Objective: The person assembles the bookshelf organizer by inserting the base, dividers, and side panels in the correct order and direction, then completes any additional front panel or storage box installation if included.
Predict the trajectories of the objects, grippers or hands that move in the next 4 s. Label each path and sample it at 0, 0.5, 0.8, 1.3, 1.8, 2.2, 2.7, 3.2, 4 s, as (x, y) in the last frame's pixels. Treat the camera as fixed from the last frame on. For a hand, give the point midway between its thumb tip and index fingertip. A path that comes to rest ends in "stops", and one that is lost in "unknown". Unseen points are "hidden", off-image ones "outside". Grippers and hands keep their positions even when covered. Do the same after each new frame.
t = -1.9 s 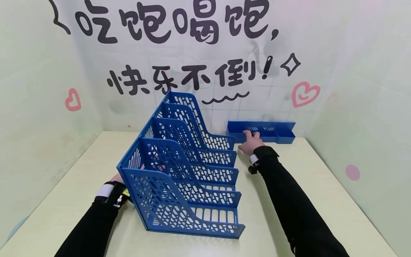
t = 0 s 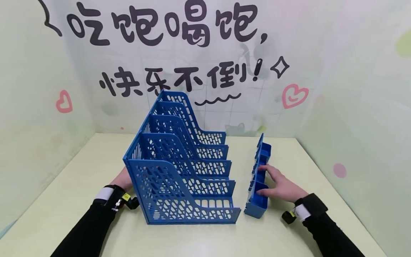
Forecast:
blue compartment tray: (259, 177) (256, 183) (254, 181) (255, 181) (254, 181) (256, 175) (244, 167) (242, 168) (240, 169)
right hand: (252, 180) (255, 192) (250, 192) (249, 190) (246, 190) (245, 180) (233, 172) (230, 173) (229, 163)

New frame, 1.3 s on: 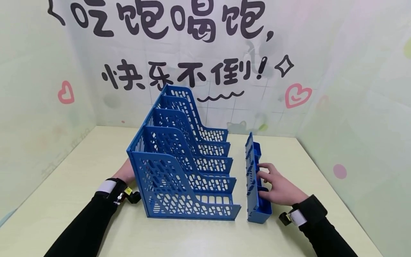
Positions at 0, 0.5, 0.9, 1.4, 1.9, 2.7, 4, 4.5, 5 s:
blue mesh file organizer: (181, 163) (181, 163) (181, 163) (181, 163) (181, 162) (180, 162) (184, 155) (204, 144) (208, 138)
blue compartment tray: (256, 179) (255, 179) (257, 173) (245, 165) (244, 166) (242, 167) (239, 179) (217, 192) (203, 189)
left hand: (147, 157) (147, 157) (147, 157) (146, 158) (147, 159) (146, 162) (143, 149) (146, 140) (157, 150)
right hand: (249, 188) (246, 188) (245, 178) (234, 169) (231, 170) (231, 160) (230, 166) (218, 184) (250, 162)

